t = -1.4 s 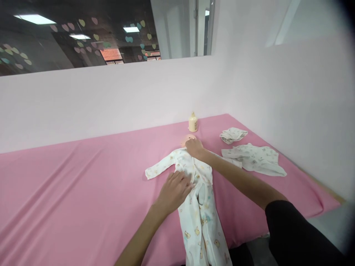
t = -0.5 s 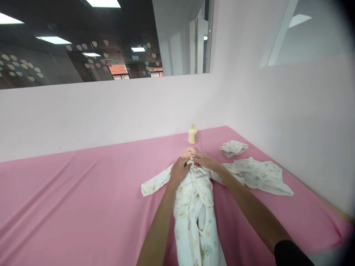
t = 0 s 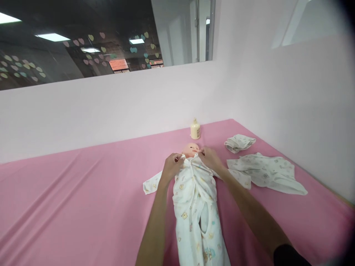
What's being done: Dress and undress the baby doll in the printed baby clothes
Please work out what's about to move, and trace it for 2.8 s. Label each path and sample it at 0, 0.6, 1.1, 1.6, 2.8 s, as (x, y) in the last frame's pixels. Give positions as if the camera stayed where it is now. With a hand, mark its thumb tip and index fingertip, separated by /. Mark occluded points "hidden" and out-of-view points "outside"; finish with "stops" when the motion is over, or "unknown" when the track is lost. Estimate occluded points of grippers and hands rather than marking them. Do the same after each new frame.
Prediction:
white baby top with colorful print: (194, 176) (194, 180) (194, 182) (193, 184) (191, 186)
left hand: (186, 158)/(185, 160) (186, 160)/(185, 163) (192, 169)/(190, 171) (190, 169)/(187, 171) (193, 177)/(189, 180)
right hand: (199, 154)/(201, 157) (196, 166)/(196, 170) (196, 165)/(200, 167) (197, 168)/(199, 168) (199, 171)/(206, 174)

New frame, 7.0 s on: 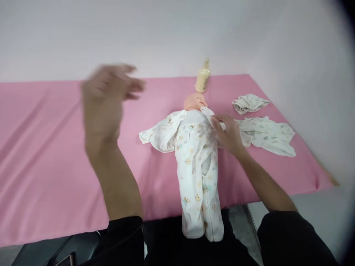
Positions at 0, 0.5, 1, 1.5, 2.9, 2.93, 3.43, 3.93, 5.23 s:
white baby top with colorful print: (172, 131) (169, 135) (217, 126) (218, 128) (167, 138) (167, 138) (168, 141) (166, 146) (232, 133)
right hand: (215, 120)/(211, 119) (215, 125)/(212, 122) (234, 118)/(235, 122) (228, 122)/(232, 118) (177, 124)/(170, 116) (177, 123)/(171, 115) (180, 124)/(169, 116) (164, 132)/(162, 121) (266, 114)/(263, 118)

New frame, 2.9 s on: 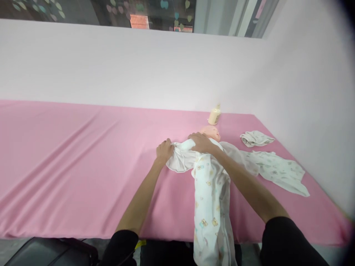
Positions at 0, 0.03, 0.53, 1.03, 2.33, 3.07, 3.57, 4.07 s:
baby doll: (211, 160) (211, 159) (212, 160) (210, 163) (203, 160) (206, 159) (209, 160) (209, 161)
white baby top with colorful print: (183, 159) (183, 159) (183, 161) (181, 165) (243, 163) (247, 165) (242, 165) (233, 166)
left hand: (172, 146)/(172, 145) (171, 147)/(171, 146) (172, 148)/(173, 150) (175, 148)/(175, 150) (220, 153)/(225, 150) (239, 159)/(243, 154) (242, 152)/(241, 147) (216, 149)/(215, 143)
right hand: (193, 147)/(188, 140) (194, 147)/(189, 140) (196, 148)/(188, 140) (183, 152)/(182, 144) (274, 149)/(272, 153) (263, 159)/(262, 162) (254, 163)/(254, 164) (231, 162)/(236, 158)

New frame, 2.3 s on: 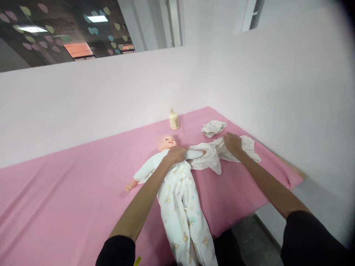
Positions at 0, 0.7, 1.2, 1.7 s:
white baby top with colorful print: (209, 156) (209, 158) (204, 160) (198, 165)
left hand: (183, 157)/(188, 151) (198, 156)/(202, 150) (196, 150)/(196, 145) (171, 158)/(171, 152)
right hand: (225, 134)/(227, 137) (218, 147)/(218, 150) (211, 154)/(214, 154) (194, 162)/(198, 155)

